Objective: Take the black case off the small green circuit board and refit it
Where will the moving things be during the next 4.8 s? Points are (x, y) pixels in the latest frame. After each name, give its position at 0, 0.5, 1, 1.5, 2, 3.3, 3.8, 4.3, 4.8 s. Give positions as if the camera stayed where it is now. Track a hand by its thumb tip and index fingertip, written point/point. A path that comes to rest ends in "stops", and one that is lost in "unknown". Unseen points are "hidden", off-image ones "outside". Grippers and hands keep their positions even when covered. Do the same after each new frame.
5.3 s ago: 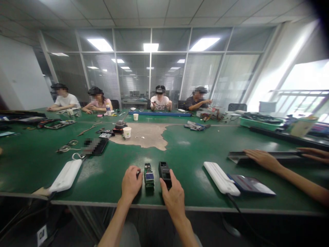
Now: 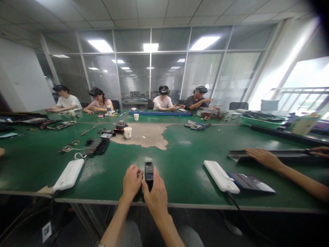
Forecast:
black plastic case: (149, 173) (150, 169) (167, 170) (167, 173) (166, 173) (149, 173) stops
right hand: (146, 180)/(154, 167) (147, 176)/(155, 164) (166, 175)/(174, 165) (164, 178)/(173, 166) (165, 179)/(172, 168) (146, 179)/(154, 166) (144, 180)/(160, 164) (147, 181)/(156, 168) (147, 179)/(154, 168)

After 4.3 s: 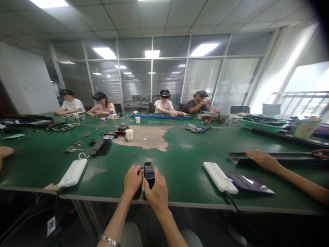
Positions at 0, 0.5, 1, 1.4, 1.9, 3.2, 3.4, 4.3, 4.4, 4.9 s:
black plastic case: (149, 172) (150, 172) (164, 168) (163, 173) (164, 173) (150, 173) (150, 173) (166, 170) (166, 171) (167, 173)
right hand: (147, 179)/(156, 167) (147, 177)/(154, 168) (162, 172)/(169, 164) (162, 178)/(171, 168) (162, 177)/(171, 168) (147, 180)/(157, 166) (149, 180)/(156, 167) (164, 173)/(172, 165) (164, 175)/(172, 166) (165, 178)/(173, 167)

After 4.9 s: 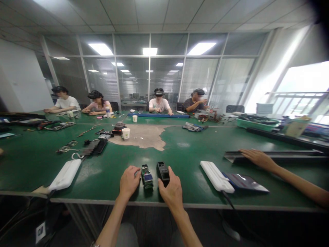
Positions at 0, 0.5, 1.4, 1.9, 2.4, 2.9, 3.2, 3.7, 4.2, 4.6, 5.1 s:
black plastic case: (163, 173) (163, 172) (146, 169) (146, 174) (146, 174) (146, 174) (147, 171) (162, 167) (163, 169) (163, 170) (155, 165)
right hand: (162, 178)/(170, 167) (162, 178)/(172, 166) (145, 174)/(155, 160) (144, 182)/(155, 166) (146, 183)/(151, 169) (146, 183)/(151, 170) (145, 179)/(152, 168) (161, 172)/(168, 164) (162, 176)/(169, 167) (161, 176)/(169, 166) (155, 172)/(161, 162)

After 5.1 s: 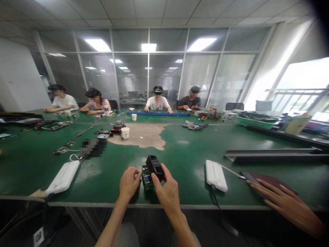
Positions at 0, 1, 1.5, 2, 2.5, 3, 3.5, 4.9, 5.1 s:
black plastic case: (155, 167) (148, 175) (146, 176) (147, 175) (161, 169) (162, 173) (162, 173) (145, 176) (146, 176)
right hand: (155, 174)/(162, 164) (146, 182)/(154, 167) (146, 184)/(152, 170) (146, 181)/(152, 169) (160, 174)/(168, 164) (161, 179)/(168, 168) (161, 179)/(168, 168) (144, 184)/(150, 169) (144, 183)/(152, 168)

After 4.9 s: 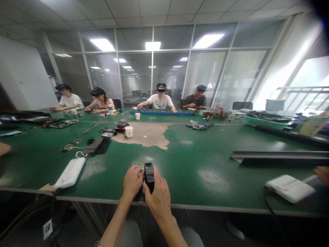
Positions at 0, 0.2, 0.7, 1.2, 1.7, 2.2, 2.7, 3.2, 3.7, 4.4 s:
black plastic case: (149, 175) (150, 174) (154, 166) (166, 170) (165, 171) (165, 168) (150, 169) (150, 175) (151, 175) (158, 165)
right hand: (148, 182)/(154, 168) (148, 181)/(156, 167) (152, 171)/(161, 160) (165, 174)/(173, 165) (164, 176)/(172, 166) (163, 172)/(171, 163) (149, 174)/(156, 163) (150, 182)/(155, 168) (150, 180)/(158, 168) (157, 169)/(165, 159)

